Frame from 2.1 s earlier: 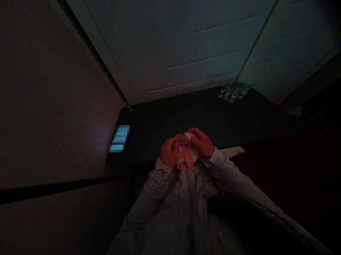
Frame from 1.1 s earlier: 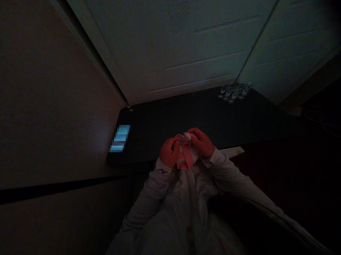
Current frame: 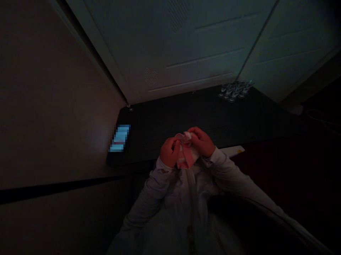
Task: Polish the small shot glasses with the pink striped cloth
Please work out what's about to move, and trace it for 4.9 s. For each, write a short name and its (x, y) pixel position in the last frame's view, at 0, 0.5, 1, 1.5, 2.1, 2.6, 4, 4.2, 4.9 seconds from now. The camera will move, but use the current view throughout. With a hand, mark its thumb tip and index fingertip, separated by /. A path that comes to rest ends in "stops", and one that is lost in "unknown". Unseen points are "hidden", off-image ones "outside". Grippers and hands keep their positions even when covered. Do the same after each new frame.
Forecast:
left hand: (178, 142)/(180, 140) (178, 142)/(180, 141) (178, 142)/(180, 141) (178, 141)/(180, 140) (178, 140)/(178, 137) stops
right hand: (188, 137)/(187, 135) (188, 136)/(187, 135) (188, 136)/(187, 135) (189, 136)/(186, 134) (187, 142)/(183, 138) (188, 142)/(185, 138) (193, 129)/(190, 132) (198, 126)/(190, 127) (185, 146)/(181, 136)

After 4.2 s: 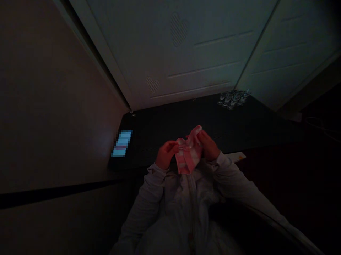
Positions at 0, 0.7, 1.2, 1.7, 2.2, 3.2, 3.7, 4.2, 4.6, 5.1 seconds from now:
pink striped cloth: (189, 154) (186, 159) (196, 146) (193, 133) (193, 133) (193, 133) (193, 133) (193, 133) (190, 138) (189, 136)
small clear shot glass: (182, 147) (179, 143) (176, 141) (169, 134) (208, 116) (239, 103) stops
left hand: (178, 146)/(178, 145) (178, 145)/(177, 143) (170, 140)/(170, 140) (162, 138)/(164, 137) (166, 139)/(168, 139) (168, 140)/(168, 140) (168, 140)/(168, 140) (169, 141)/(169, 140) (162, 137)/(162, 135) unknown
right hand: (198, 132)/(190, 133) (186, 152)/(182, 142) (192, 127)/(189, 126) (171, 142)/(169, 126) (208, 110)/(210, 108) (238, 105)/(238, 102) (238, 106)/(240, 99) (222, 110)/(222, 105) (190, 133)/(186, 129) (190, 132)/(188, 130)

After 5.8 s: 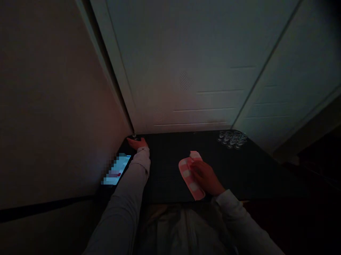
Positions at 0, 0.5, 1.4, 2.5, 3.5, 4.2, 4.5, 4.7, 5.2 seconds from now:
pink striped cloth: (190, 175) (190, 174) (192, 182) (190, 192) (187, 189) (183, 181) (184, 186) (183, 189) (185, 190)
small clear shot glass: (135, 137) (144, 145) (177, 175) (186, 180) (185, 179) hidden hidden hidden hidden
right hand: (193, 170)/(189, 167) (192, 172)/(189, 168) (198, 163)/(197, 163) (193, 171)/(193, 166) (202, 165)/(196, 167) (187, 176)/(186, 165) (185, 178)/(184, 173) (187, 178)/(186, 180) (191, 174)/(189, 178)

